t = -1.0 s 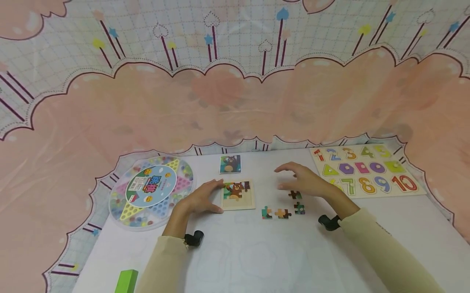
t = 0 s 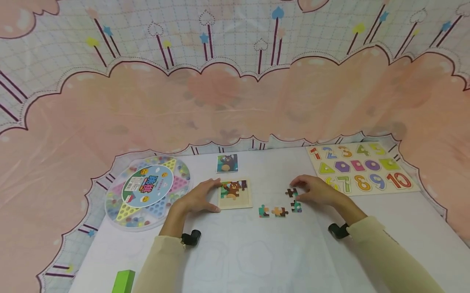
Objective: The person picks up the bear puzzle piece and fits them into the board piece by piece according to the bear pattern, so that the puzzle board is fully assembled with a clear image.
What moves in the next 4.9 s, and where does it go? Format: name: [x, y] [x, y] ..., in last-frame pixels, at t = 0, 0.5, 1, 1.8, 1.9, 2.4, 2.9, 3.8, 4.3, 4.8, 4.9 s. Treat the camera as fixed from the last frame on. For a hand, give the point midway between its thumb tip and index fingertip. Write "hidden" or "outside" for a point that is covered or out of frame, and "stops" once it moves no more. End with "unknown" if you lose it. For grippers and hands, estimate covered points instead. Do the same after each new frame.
dark brown puzzle piece: [292, 192] [291, 193] [291, 192] [274, 186] [271, 185] [250, 185] [243, 189] stops
right hand: [287, 192] [286, 194] [287, 193] [271, 186] [268, 186] [248, 186] [238, 190] stops

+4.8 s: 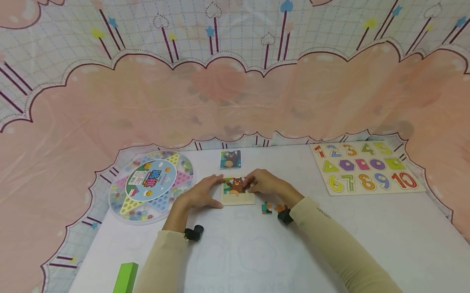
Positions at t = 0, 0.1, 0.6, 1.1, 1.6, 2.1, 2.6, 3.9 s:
teal and orange corner puzzle piece: [267, 208] [267, 208] [267, 208] [267, 208] [267, 208] [267, 208] [266, 210] [262, 198]
right hand: [240, 189] [241, 189] [242, 187] [256, 188] [264, 207] [264, 213] [264, 213] [261, 200]

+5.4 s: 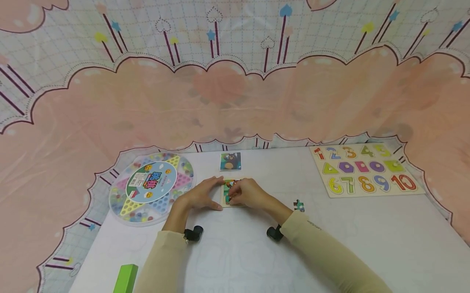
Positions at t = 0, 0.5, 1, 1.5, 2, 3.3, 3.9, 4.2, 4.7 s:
orange and brown puzzle piece: [282, 211] [282, 211] [282, 211] [282, 211] [282, 211] [282, 211] [282, 211] [280, 210] [271, 201]
right hand: [224, 200] [222, 200] [223, 199] [224, 200] [241, 189] [277, 210] [278, 213] [277, 212] [268, 203]

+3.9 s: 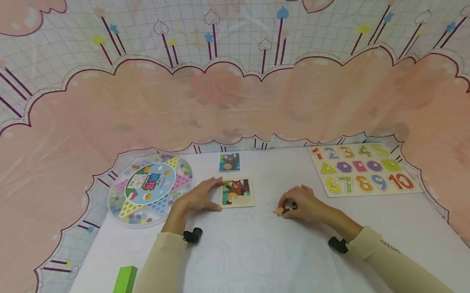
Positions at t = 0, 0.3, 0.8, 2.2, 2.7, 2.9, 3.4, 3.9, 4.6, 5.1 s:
orange and brown puzzle piece: [281, 211] [279, 210] [270, 201] [234, 197] stops
right hand: [277, 213] [276, 212] [267, 203] [231, 199] [230, 201] [231, 201] [232, 201] [232, 202] [237, 203] [265, 188]

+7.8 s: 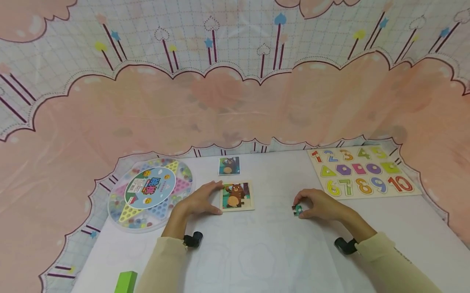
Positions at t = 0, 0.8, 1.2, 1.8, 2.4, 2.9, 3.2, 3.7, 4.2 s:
dark teal corner puzzle piece: [297, 209] [294, 201] [283, 195] [261, 197] [247, 199] [246, 201] [246, 202] [246, 202] hidden
right hand: [290, 211] [288, 202] [278, 196] [255, 199] [242, 201] [240, 204] stops

